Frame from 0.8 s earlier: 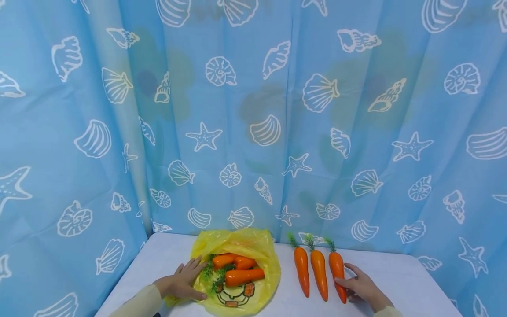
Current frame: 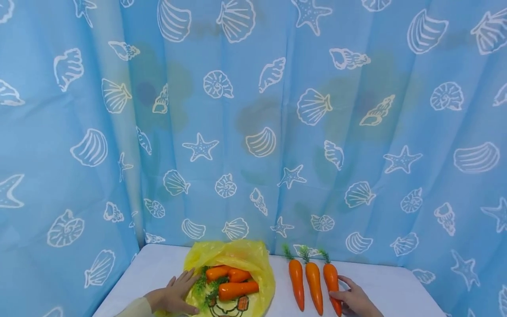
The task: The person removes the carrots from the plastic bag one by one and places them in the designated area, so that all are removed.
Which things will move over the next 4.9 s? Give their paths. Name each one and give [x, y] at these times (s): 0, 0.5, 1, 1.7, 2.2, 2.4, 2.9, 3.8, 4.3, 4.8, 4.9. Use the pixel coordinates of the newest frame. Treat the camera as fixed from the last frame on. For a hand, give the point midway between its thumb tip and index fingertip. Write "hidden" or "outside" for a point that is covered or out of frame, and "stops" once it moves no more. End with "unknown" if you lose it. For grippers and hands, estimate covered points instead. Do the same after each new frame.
right hand: [335, 280] [335, 281] [334, 281] [335, 282] [335, 282] [335, 281] [335, 282] [335, 282] [335, 283] [341, 273] [344, 268]

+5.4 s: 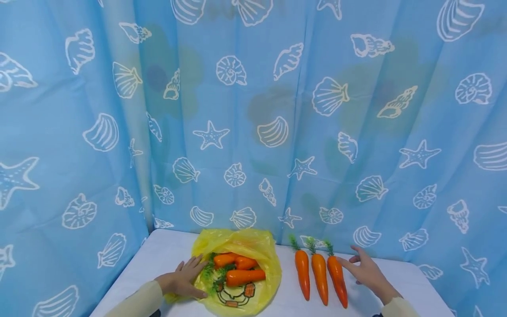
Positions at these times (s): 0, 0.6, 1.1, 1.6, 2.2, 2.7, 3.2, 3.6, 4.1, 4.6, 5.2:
right hand: [343, 249] [340, 237] [321, 231] [304, 232] [289, 240] [283, 244] [281, 245] [276, 247] [268, 249] [258, 250] [249, 253]

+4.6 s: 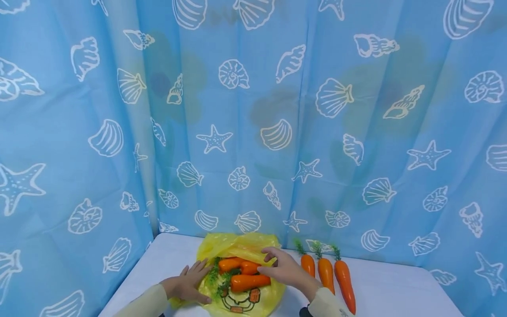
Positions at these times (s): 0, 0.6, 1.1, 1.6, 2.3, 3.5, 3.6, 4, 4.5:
right hand: [263, 254] [253, 257] [253, 261] [252, 265] [250, 271] [246, 281] [246, 282] [245, 284] [246, 286]

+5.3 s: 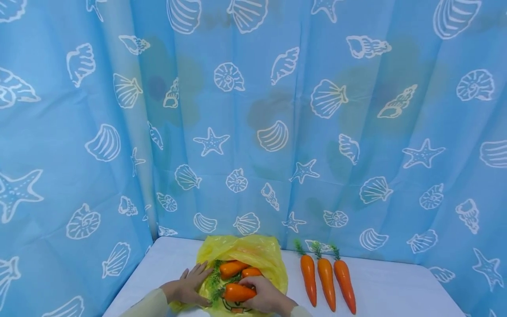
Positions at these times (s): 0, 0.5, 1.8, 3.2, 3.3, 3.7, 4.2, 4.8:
orange toy carrot with green top: [242, 293] [241, 284] [255, 270] [286, 267] [288, 265] [298, 264] [313, 263] [328, 262]
right hand: [244, 291] [242, 284] [249, 266] [277, 254] [281, 254] [290, 252] [306, 252] [320, 251]

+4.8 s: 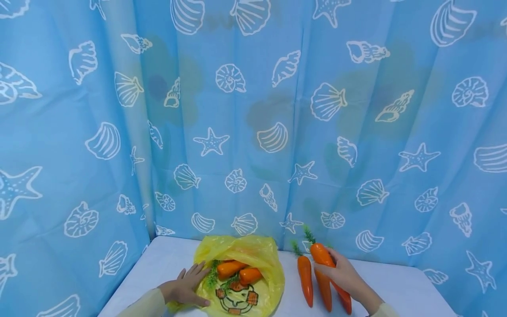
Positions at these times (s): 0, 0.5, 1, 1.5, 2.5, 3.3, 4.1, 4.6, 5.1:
orange toy carrot with green top: [326, 262] [338, 264] [350, 267] [359, 271] [362, 276] hidden [357, 279] stops
right hand: [318, 252] [329, 255] [341, 256] [350, 260] [355, 268] unknown

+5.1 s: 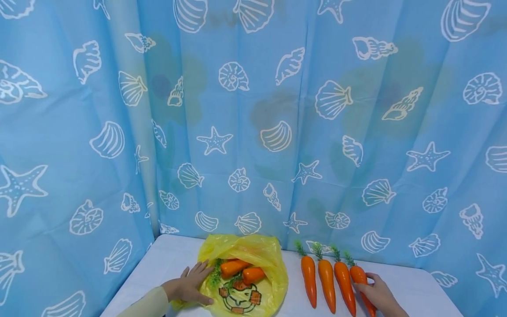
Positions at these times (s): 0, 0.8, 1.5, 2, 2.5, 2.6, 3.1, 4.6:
right hand: [360, 277] [362, 280] [364, 281] [365, 283] [365, 284] [364, 284] [363, 285] [372, 280]

